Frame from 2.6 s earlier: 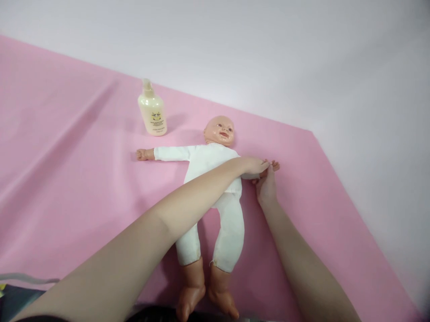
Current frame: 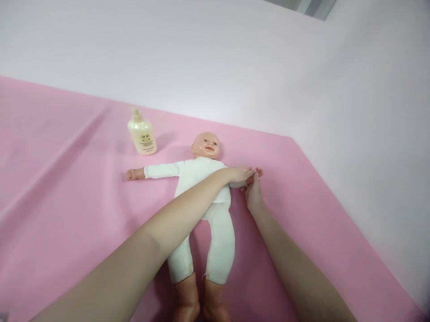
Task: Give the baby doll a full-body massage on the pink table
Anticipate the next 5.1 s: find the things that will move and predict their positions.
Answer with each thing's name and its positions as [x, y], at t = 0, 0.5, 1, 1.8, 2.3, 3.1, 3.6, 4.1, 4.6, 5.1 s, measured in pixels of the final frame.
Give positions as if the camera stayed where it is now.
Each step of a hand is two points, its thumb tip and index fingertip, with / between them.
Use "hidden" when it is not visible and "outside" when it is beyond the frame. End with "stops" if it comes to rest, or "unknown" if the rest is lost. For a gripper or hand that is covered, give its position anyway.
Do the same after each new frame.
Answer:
baby doll in white outfit: [203, 196] [203, 196] [204, 196] [204, 193] [202, 194] [198, 195] [200, 192] [201, 193] [195, 202] hidden
left hand: [256, 170]/[254, 182] [261, 170]/[253, 187] [257, 173]/[254, 181] [183, 173]/[190, 170] [176, 179]/[176, 171] [135, 152]/[149, 160] [138, 160]/[141, 158] [172, 184]/[178, 176] [169, 266]/[195, 256] unknown
right hand: [256, 169]/[246, 166] [247, 170]/[245, 167] [260, 169]/[248, 165] [248, 173]/[257, 168] unknown

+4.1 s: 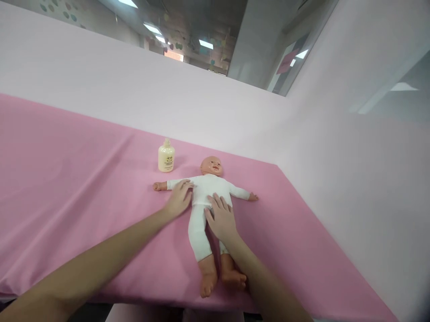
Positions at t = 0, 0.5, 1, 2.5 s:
left hand: [190, 193]/[194, 188] [198, 241]/[211, 241] unknown
right hand: [207, 208]/[208, 196] [198, 245]/[200, 220] [204, 256]/[207, 227] [224, 203]/[230, 192]

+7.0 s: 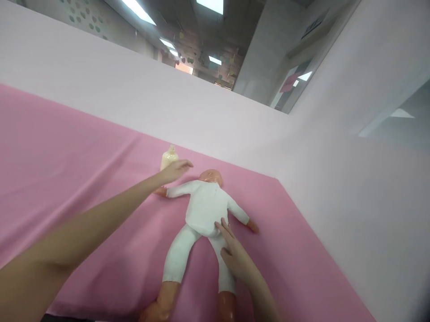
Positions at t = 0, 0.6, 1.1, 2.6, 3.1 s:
left hand: [189, 166]/[193, 167] [217, 202]/[219, 191] [209, 197]/[210, 184] [210, 203]/[217, 201] [210, 203]/[217, 201]
right hand: [223, 248]/[215, 221] [213, 201]/[213, 189] [210, 206]/[217, 196] [217, 202]/[218, 191] [217, 202]/[218, 191]

